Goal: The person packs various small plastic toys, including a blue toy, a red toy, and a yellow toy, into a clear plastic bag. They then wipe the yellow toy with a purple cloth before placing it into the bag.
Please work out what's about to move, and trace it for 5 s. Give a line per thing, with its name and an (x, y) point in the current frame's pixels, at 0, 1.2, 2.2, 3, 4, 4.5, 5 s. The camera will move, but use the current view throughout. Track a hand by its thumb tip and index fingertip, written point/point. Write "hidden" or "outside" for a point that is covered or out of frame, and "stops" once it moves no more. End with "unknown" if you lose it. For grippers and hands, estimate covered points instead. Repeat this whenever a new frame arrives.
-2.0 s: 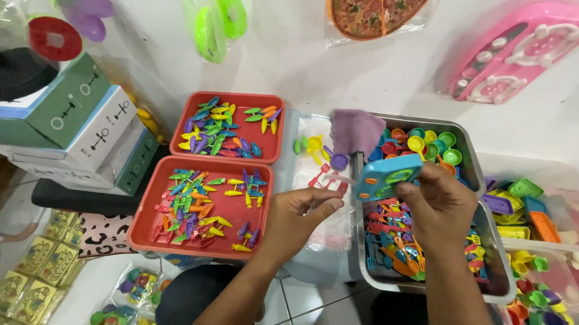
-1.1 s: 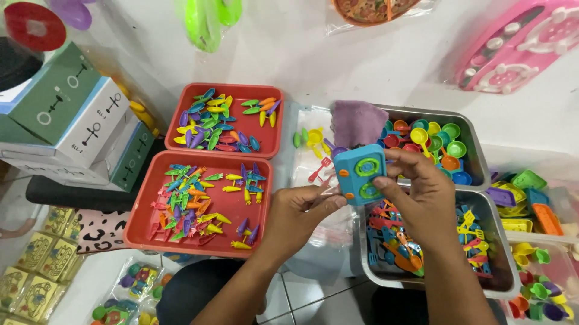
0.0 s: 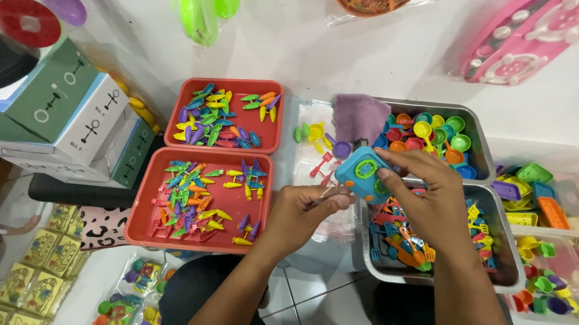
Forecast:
blue toy stove: (365, 175) (349, 186) (349, 188) (347, 197) (340, 203) (352, 198) (350, 203)
clear plastic bag: (329, 224) (330, 219) (335, 222) (337, 217) (334, 210) (347, 197) (350, 194)
left hand: (342, 204)/(347, 198) (335, 191)/(337, 193) (337, 191)/(335, 195) (334, 196)/(338, 190) (331, 186)/(337, 184) (341, 214)/(339, 208) (344, 217)/(339, 213)
right hand: (383, 170)/(376, 151) (358, 198)/(363, 165) (374, 192)/(374, 162) (370, 187)/(369, 178) (362, 201)/(360, 173) (378, 189)/(376, 182) (382, 186)/(381, 176)

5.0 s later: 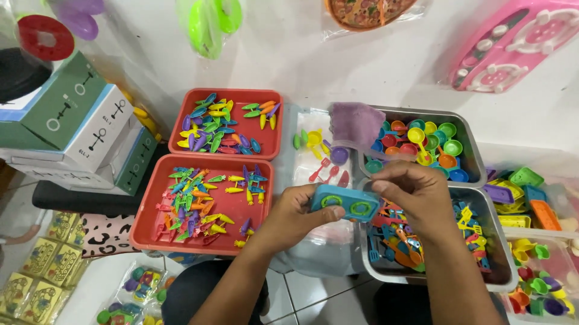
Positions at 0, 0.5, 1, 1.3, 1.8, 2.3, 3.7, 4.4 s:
blue toy stove: (346, 203) (347, 202) (345, 203) (343, 202) (341, 201) (340, 203) (326, 215) (321, 212)
clear plastic bag: (346, 194) (350, 184) (350, 177) (351, 168) (348, 163) (340, 164) (327, 167) (311, 149)
left hand: (340, 215)/(335, 211) (339, 224)/(342, 207) (341, 218)/(339, 208) (339, 210)/(337, 208) (335, 204)/(341, 196) (332, 193)/(343, 189) (331, 192)/(336, 182) (311, 177)/(323, 168)
right hand: (376, 187)/(375, 178) (369, 193)/(372, 184) (366, 192)/(364, 184) (370, 190)/(365, 181) (370, 187)/(370, 175) (360, 199)/(358, 187) (344, 215)/(339, 203) (338, 221)/(331, 201)

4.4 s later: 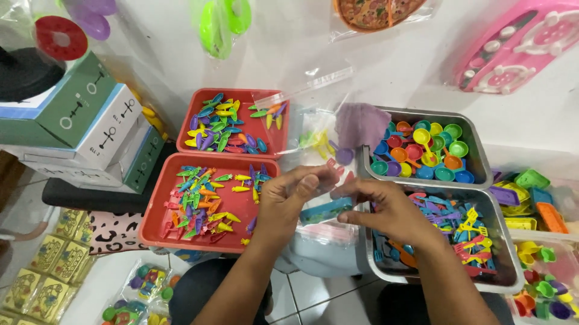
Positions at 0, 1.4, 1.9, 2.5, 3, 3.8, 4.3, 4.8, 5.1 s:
blue toy stove: (326, 211) (318, 259) (310, 263) (308, 261) (321, 259) stops
clear plastic bag: (317, 149) (322, 207) (313, 213) (312, 213) (326, 227) stops
red toy utensil set: (337, 172) (337, 172) (333, 178) (424, 112) (366, 153) (352, 167) (350, 174) (346, 175) (352, 172)
left hand: (317, 177)/(329, 168) (314, 176)/(321, 167) (314, 180)/(321, 169) (320, 184)/(325, 169) (342, 199)/(347, 183) (338, 199)/(342, 187) (338, 199)/(337, 204) (343, 205)/(344, 196) (341, 203)/(338, 201)
right hand: (343, 221)/(336, 200) (372, 165)/(364, 156) (321, 182)/(317, 168) (445, 131)/(457, 114) (394, 168)/(403, 151) (381, 180)/(387, 162) (378, 180)/(381, 165) (373, 182)/(377, 166) (380, 178)/(382, 161)

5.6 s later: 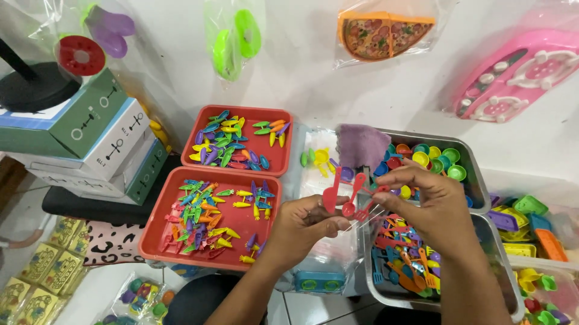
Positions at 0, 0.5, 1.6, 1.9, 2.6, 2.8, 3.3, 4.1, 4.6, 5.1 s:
blue toy stove: (319, 282) (320, 283) (320, 284) (319, 284) (320, 283) (320, 282) (327, 269) (332, 261) stops
clear plastic bag: (333, 247) (333, 246) (333, 245) (330, 247) (330, 245) (331, 243) (341, 226) (349, 216) stops
red toy utensil set: (353, 197) (347, 201) (345, 213) (347, 216) (344, 216) (342, 214) (350, 208) (358, 205) (346, 203) (346, 211)
left hand: (343, 223)/(346, 210) (341, 219)/(345, 206) (338, 217)/(345, 209) (341, 222)/(349, 207) (341, 218)/(348, 204) (340, 218)/(345, 203) (348, 237)/(351, 229) (343, 229)/(345, 231) (345, 226)/(348, 223) (350, 228)/(353, 220)
right hand: (378, 202)/(381, 185) (372, 207)/(372, 190) (365, 214)/(362, 199) (353, 222)/(353, 198) (357, 218)/(379, 153) (359, 218)/(356, 208) (378, 205)/(375, 182) (391, 202)/(385, 174) (374, 203)/(376, 192) (369, 212)/(368, 183)

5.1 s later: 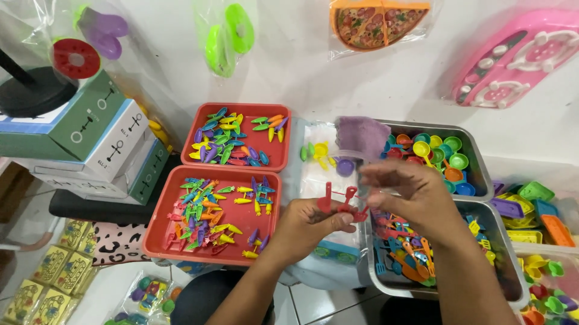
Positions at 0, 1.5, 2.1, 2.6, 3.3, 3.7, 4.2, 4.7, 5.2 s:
blue toy stove: (335, 253) (348, 240) (351, 235) (347, 227) (342, 222) stops
clear plastic bag: (346, 206) (361, 184) (373, 183) (361, 191) (357, 198) (359, 191) (358, 196) (353, 199) (356, 183)
red toy utensil set: (344, 202) (360, 210) (356, 198) (355, 195) (348, 196) (345, 201) (344, 199) stops
left hand: (348, 220)/(351, 212) (348, 239)/(351, 235) (350, 253)/(355, 236) (347, 246)/(352, 223) (343, 241)/(347, 214) (345, 241)/(348, 217) (343, 239)/(346, 215) (344, 242)/(346, 221) (342, 238)/(345, 214)
right hand: (366, 202)/(365, 173) (377, 197)/(372, 170) (358, 201)/(360, 190) (366, 202)/(359, 180) (377, 194)/(376, 181) (380, 190)/(376, 183) (365, 206)/(360, 200) (349, 209)/(343, 203) (356, 208)/(348, 189)

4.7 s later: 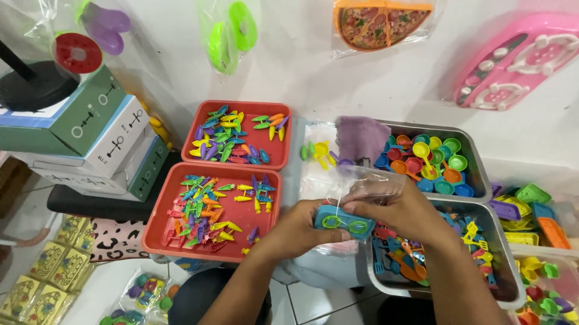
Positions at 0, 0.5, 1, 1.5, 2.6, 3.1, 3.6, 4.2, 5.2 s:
blue toy stove: (345, 221) (344, 218) (346, 228) (358, 243) (333, 240) (327, 244) stops
clear plastic bag: (355, 199) (358, 183) (367, 184) (381, 178) (293, 184) (309, 192) (310, 195) (305, 199) (331, 201)
red toy utensil set: (344, 200) (343, 200) (354, 212) (362, 226) (336, 217) (322, 227) (320, 223) stops
yellow toy pot: (320, 150) (320, 150) (320, 150) (320, 150) (320, 150) (320, 150) (320, 150) (324, 150) (390, 144)
left hand: (345, 241)/(347, 221) (343, 238)/(346, 213) (345, 248)/(348, 228) (352, 244)/(362, 236) (275, 168)/(288, 152) (296, 173)/(307, 155) (302, 173)/(311, 160) (304, 175)/(308, 165) (339, 182)/(341, 174)
right hand: (351, 209)/(344, 202) (357, 208)/(350, 189) (381, 178)/(372, 146) (398, 172)/(401, 122) (340, 246)/(330, 226) (334, 245)/(324, 220) (347, 180)/(344, 164) (333, 148)/(337, 140) (405, 151)/(414, 140)

